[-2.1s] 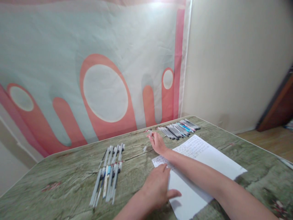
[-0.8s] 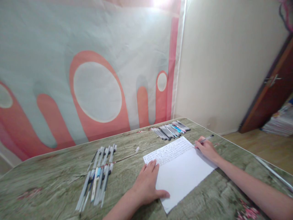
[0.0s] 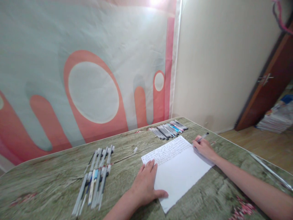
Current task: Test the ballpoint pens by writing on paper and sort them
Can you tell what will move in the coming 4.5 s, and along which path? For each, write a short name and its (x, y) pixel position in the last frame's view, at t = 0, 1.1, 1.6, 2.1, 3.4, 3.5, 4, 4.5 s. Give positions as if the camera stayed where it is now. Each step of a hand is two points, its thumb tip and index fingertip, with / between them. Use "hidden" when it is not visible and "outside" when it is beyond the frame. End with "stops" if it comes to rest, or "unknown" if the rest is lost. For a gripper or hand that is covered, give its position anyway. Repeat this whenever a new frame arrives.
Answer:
clear ballpoint pen with black end: (202, 137) (202, 138) (204, 138) (170, 141) (151, 141) (151, 141) (150, 144) (143, 158)
right hand: (195, 142)/(196, 144) (195, 142)/(196, 144) (195, 141)/(196, 143) (163, 143)/(163, 144) (144, 142)/(145, 144) (144, 142)/(145, 144) (143, 144)/(143, 144) (139, 156)/(134, 155)

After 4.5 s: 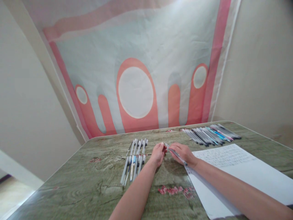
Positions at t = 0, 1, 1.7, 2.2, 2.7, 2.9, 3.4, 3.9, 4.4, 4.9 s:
clear ballpoint pen with black end: (177, 155) (177, 156) (178, 156) (177, 150) (175, 153) (173, 156) (174, 155) (173, 154) (171, 152) (169, 145)
left hand: (163, 143)/(164, 146) (164, 143)/(165, 147) (165, 143)/(166, 147) (169, 150)/(171, 149) (161, 142)/(161, 140) (159, 142)/(158, 142) (163, 142)/(163, 143) (163, 141)/(162, 141) (163, 141)/(161, 139) (165, 142)/(157, 136)

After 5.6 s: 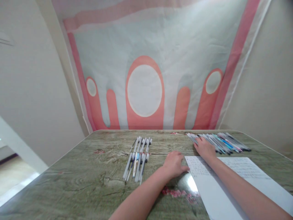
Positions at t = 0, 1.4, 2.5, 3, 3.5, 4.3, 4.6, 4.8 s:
clear ballpoint pen barrel: (148, 145) (173, 150) (174, 145) (160, 140) (156, 142) (163, 143) stops
thin black ink refill: hidden (189, 146) (182, 150) (178, 144) (177, 147) (176, 142) hidden hidden
translucent pen cap: hidden (178, 148) hidden (182, 153) stops
left hand: (188, 167)/(185, 160) (170, 154)/(171, 153) (172, 152)/(173, 153) (164, 141)/(164, 142) (160, 142)/(161, 142) (165, 141)/(166, 143) stops
right hand: (195, 143)/(196, 140) (187, 145)/(185, 144) (178, 150)/(177, 151) (180, 148)/(178, 148) (179, 149)/(176, 149) (184, 143)/(178, 141) (182, 156)/(180, 157) (181, 157)/(177, 157)

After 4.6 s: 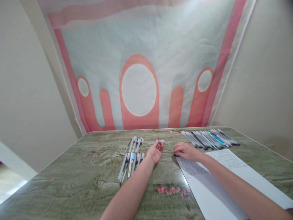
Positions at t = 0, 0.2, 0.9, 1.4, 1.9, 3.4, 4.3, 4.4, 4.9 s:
clear ballpoint pen barrel: (156, 142) (156, 144) (160, 145) (161, 144) (162, 143) (163, 143) (163, 142) (163, 142) (175, 149)
left hand: (157, 141)/(159, 142) (159, 142)/(160, 143) (165, 144)/(165, 145) (167, 145)/(166, 145) (168, 144)/(167, 144) (169, 145)/(168, 145) (170, 144)/(169, 143) (170, 144)/(169, 142) (179, 150)/(181, 154)
right hand: (176, 154)/(174, 156) (175, 155)/(172, 156) (174, 146)/(172, 145) (175, 146)/(173, 146) (175, 146)/(174, 148) (176, 145)/(177, 151) (177, 143)/(177, 151) (177, 143)/(178, 151) (177, 146)/(172, 140)

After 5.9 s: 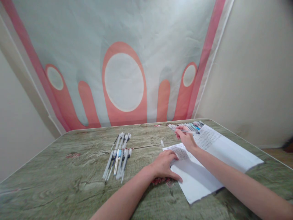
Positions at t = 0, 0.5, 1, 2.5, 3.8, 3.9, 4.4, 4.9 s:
clear ballpoint pen barrel: (187, 131) (191, 156) (189, 158) (190, 158) (196, 136) (186, 133) (179, 134) (176, 135)
left hand: (183, 185)/(181, 161) (182, 181)/(181, 159) (181, 178)/(181, 159) (181, 178)/(180, 159) (181, 179)/(180, 161) (181, 180)/(180, 161) (157, 145)/(157, 144) (157, 145)/(156, 146)
right hand: (178, 131)/(177, 131) (181, 158)/(184, 162) (179, 161)/(182, 163) (180, 160)/(182, 163) (183, 135)/(185, 136) (179, 131)/(181, 132) (171, 133)/(171, 133) (169, 135)/(168, 135)

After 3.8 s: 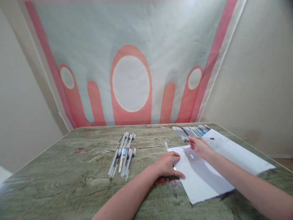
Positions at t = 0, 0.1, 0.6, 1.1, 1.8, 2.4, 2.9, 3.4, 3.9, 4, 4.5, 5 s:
clear ballpoint pen barrel: (201, 139) (191, 135) (183, 136) (181, 137) (172, 153) (171, 153) (172, 153) (172, 153) (172, 143) (170, 144) (168, 146) (168, 152)
translucent pen cap: (166, 145) (166, 145) (166, 145) (166, 145) hidden hidden hidden hidden hidden hidden (162, 143) (157, 140)
left hand: (185, 181)/(184, 163) (185, 181)/(184, 163) (161, 146)/(161, 145) (161, 146)/(160, 146) (157, 138)/(157, 141) (158, 139)/(158, 142) (159, 139)/(159, 142) (159, 140)/(159, 142) (156, 138)/(158, 138) (156, 138)/(158, 138) (163, 142)/(161, 140) (155, 138)/(153, 138)
right hand: (188, 137)/(190, 138) (184, 133)/(185, 135) (175, 135)/(176, 135) (173, 137)/(173, 137) (167, 150)/(163, 146) (166, 149)/(162, 145) (167, 149)/(162, 146) (167, 149)/(163, 146) (167, 143)/(166, 139) (166, 146)/(165, 140) (165, 148)/(162, 141) (165, 152)/(161, 148)

